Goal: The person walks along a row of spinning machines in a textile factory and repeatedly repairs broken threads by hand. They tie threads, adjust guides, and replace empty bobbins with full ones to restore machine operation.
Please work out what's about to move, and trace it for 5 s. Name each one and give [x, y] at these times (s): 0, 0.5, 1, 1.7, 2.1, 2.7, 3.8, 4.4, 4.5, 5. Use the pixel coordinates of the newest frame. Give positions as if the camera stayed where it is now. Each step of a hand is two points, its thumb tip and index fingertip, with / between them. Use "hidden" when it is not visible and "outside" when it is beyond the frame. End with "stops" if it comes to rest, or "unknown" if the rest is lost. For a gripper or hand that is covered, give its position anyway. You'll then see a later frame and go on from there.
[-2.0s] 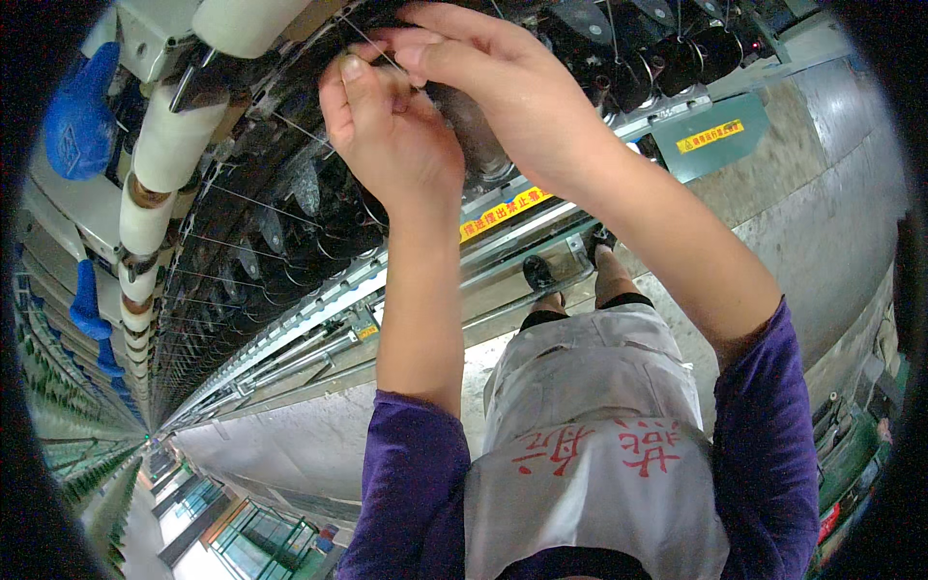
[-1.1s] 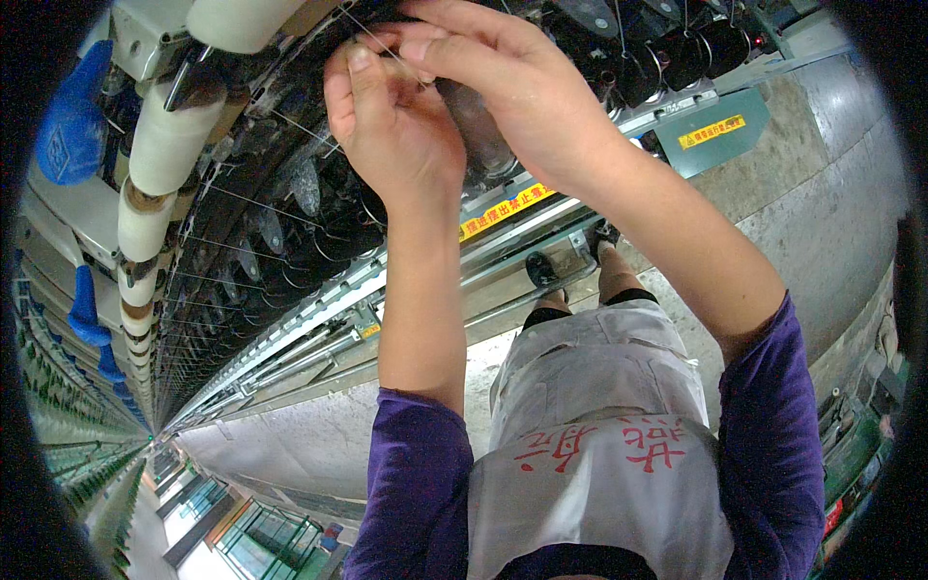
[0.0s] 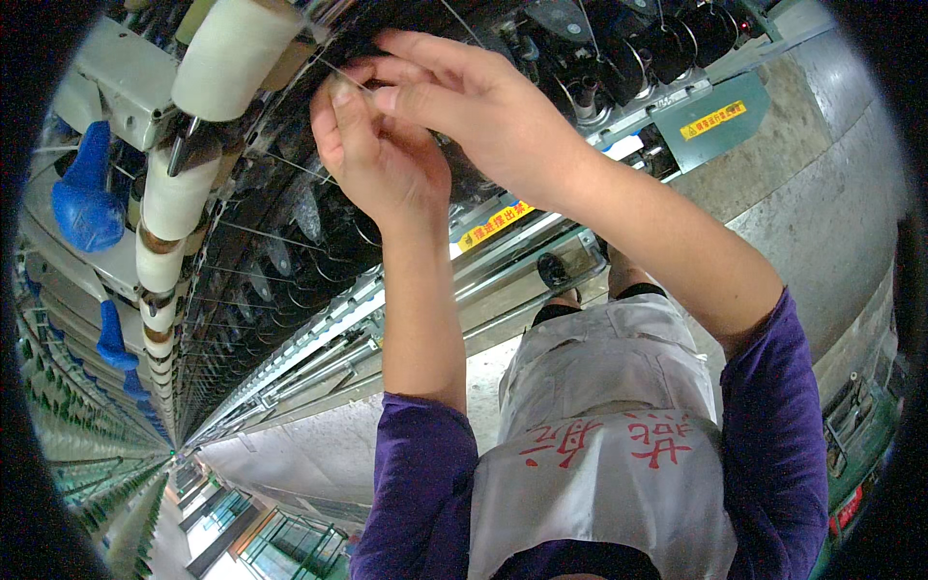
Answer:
left hand: [340, 84]/[359, 68] [342, 104]/[350, 87] [336, 102]/[350, 86] [337, 102]/[354, 86] [347, 84]/[364, 70] [387, 155]/[413, 148] [446, 262]/[458, 256] [322, 106]/[347, 88] [326, 102]/[346, 82] [338, 94]/[348, 76]
right hand: [381, 97]/[371, 57] [369, 112]/[370, 55] [370, 110]/[361, 59] [373, 108]/[367, 58] [372, 102]/[360, 61] [467, 103]/[411, 61] unknown

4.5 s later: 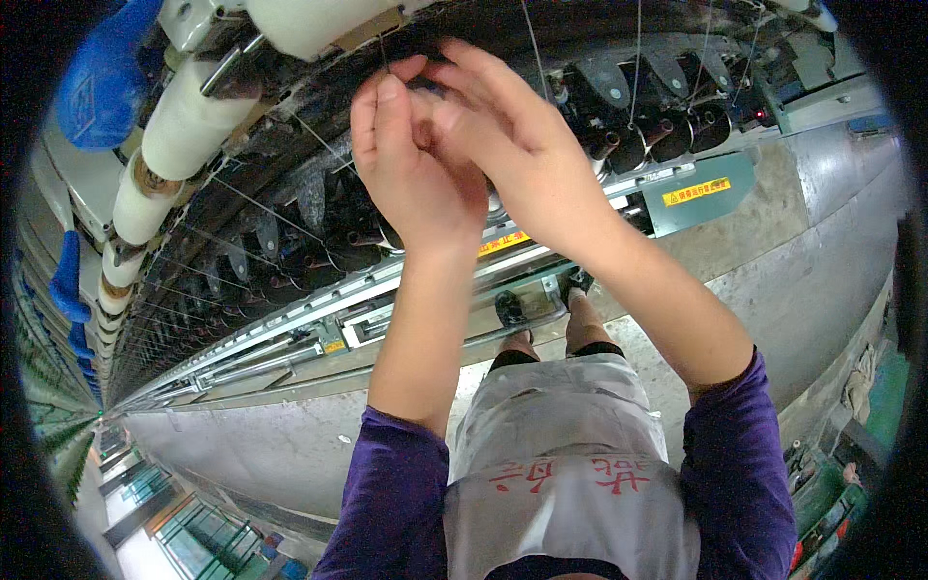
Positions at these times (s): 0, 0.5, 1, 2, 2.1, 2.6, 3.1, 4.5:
small thin metal hook: [384, 61] [394, 55] [407, 46] [426, 161] [431, 183] [430, 122] [430, 70] [402, 253]
left hand: [384, 85]/[409, 71] [395, 81]/[409, 67] [404, 75]/[420, 64] [413, 195]/[444, 181] [414, 211]/[444, 205] [454, 116]/[464, 96] [437, 110]/[432, 85] [412, 275]/[423, 249]
right hand: [452, 119]/[451, 54] [433, 101]/[431, 53] [439, 89]/[434, 44] [463, 196]/[436, 150] [466, 217]/[440, 172] [470, 110]/[431, 110] [455, 102]/[414, 119] [426, 45]/[415, 44]

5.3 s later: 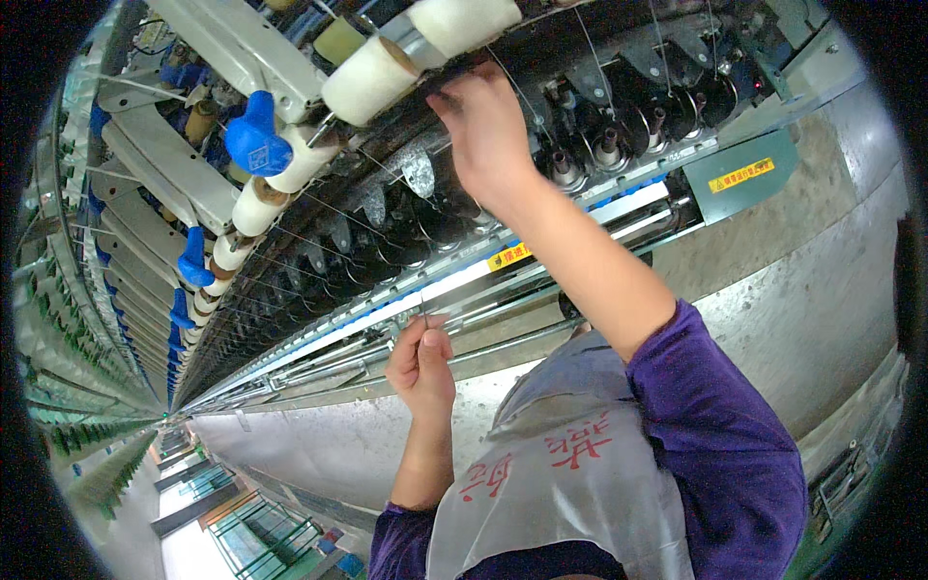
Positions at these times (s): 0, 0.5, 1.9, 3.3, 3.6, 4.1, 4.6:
small thin metal hook: [422, 313] [407, 338] hidden hidden hidden hidden hidden
left hand: [426, 332]/[435, 318] [410, 354]/[420, 342] [435, 332]/[448, 318] [398, 371]/[409, 362] [401, 376]/[413, 367] [386, 435]/[390, 428] [433, 471]/[438, 463]
right hand: [449, 86]/[453, 69] [441, 68]/[453, 64] [584, 235]/[574, 218] [432, 66]/[443, 61] [449, 63]/[461, 60] [610, 233]/[616, 227] outside

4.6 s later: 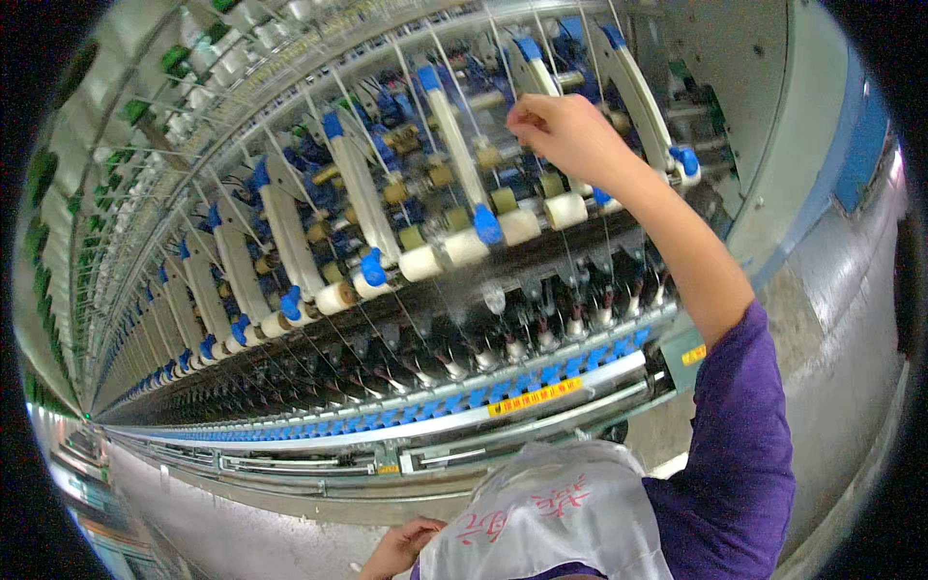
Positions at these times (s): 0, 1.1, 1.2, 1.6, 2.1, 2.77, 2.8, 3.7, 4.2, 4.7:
maroon bobbin with white yarn: [513, 342] [513, 342] [513, 342] [513, 342] [513, 342] [513, 342] [513, 342] [517, 342] [570, 360] [562, 382]
left hand: [438, 536]/[444, 529] [472, 544]/[468, 529] [466, 525]/[463, 515] [531, 414]/[533, 411] [556, 395]/[548, 389] [553, 394]/[550, 380] [552, 392]/[548, 377] [463, 301]/[467, 295] [566, 397]/[562, 362] [544, 419]/[532, 392]
right hand: [521, 131]/[517, 122] [506, 150]/[487, 147] [514, 164]/[486, 161] [530, 175]/[488, 170] [525, 180]/[492, 179] [504, 172]/[491, 169] [502, 170]/[490, 167] [522, 321]/[509, 281] [564, 360]/[554, 355] [661, 305]/[644, 301]

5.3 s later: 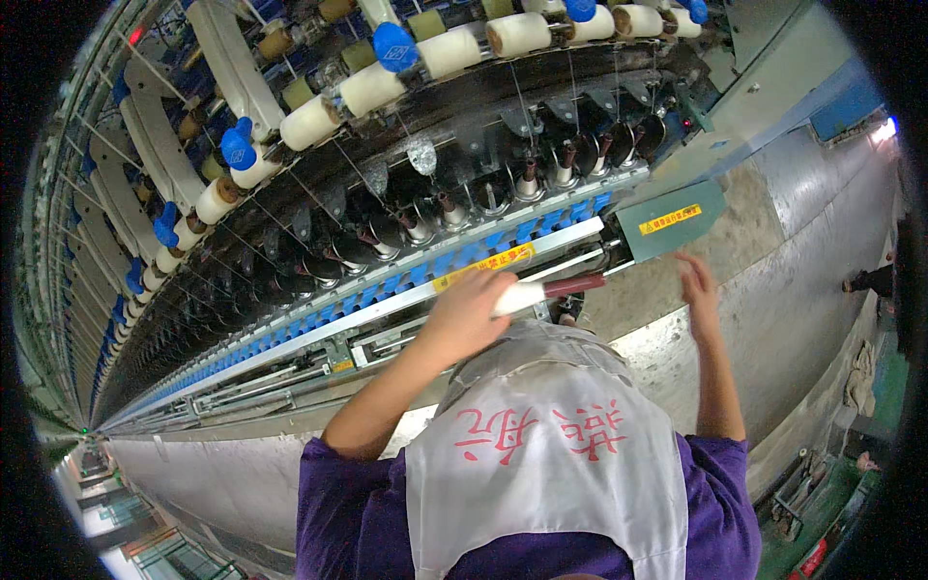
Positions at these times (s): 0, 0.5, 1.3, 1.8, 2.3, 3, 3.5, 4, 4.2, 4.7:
maroon bobbin with white yarn: [542, 291] [537, 273] [517, 295] [540, 270] [505, 278] [459, 232] [503, 268] [506, 291] [462, 297] [349, 340]
left hand: [505, 315]/[510, 283] [498, 306]/[501, 269] [481, 316]/[506, 281] [518, 311]/[519, 273] [511, 311]/[505, 289] [473, 296]/[447, 233] [499, 323]/[468, 223] [500, 324]/[480, 250] [455, 329]/[444, 292] [357, 340]/[352, 328]
right hand: [682, 280]/[677, 262] [621, 247]/[609, 270] [722, 337]/[719, 339] [563, 313]/[559, 308] [608, 336]/[587, 340] [688, 344]/[696, 339] [679, 305]/[685, 302] [526, 259]/[533, 254] [613, 173]/[605, 173] [544, 238]/[545, 237]

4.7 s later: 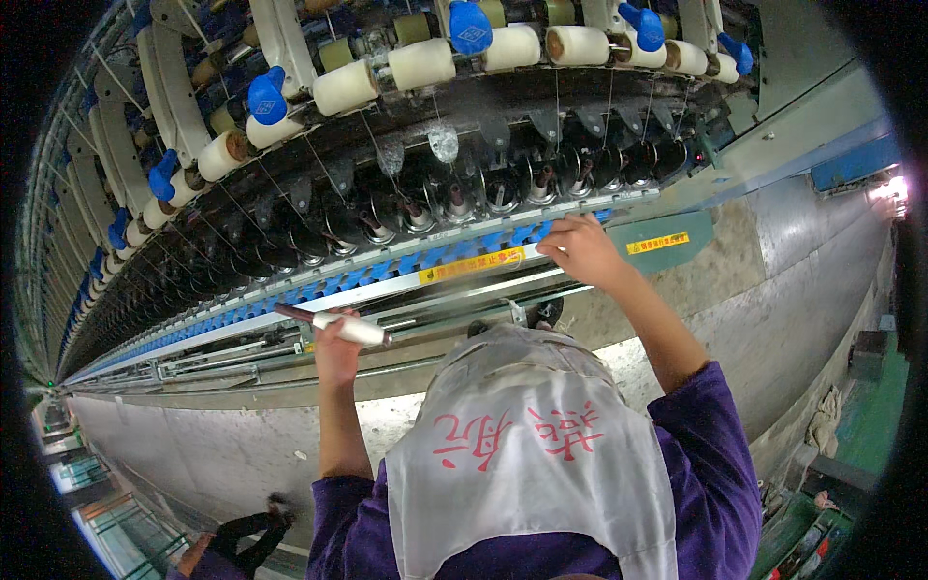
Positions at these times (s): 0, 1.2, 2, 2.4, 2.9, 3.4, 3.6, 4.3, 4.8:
maroon bobbin with white yarn: [334, 323] [394, 265] [490, 164] [499, 181] [500, 195] stops
left hand: [341, 324]/[336, 311] [402, 269]/[388, 245] [500, 154]/[485, 155] [497, 167]/[495, 172] [500, 260]/[497, 264] [447, 350]/[454, 355] [430, 381]/[434, 385] [429, 361]/[430, 362] [396, 380]/[398, 380]
right hand: [549, 246]/[549, 244] [527, 276]/[520, 273] [618, 318]/[606, 318] [692, 352]/[680, 351] [655, 193]/[644, 215] [545, 231]/[540, 238] [529, 208]/[525, 208] [534, 18]/[519, 8] [586, 16]/[585, 0]

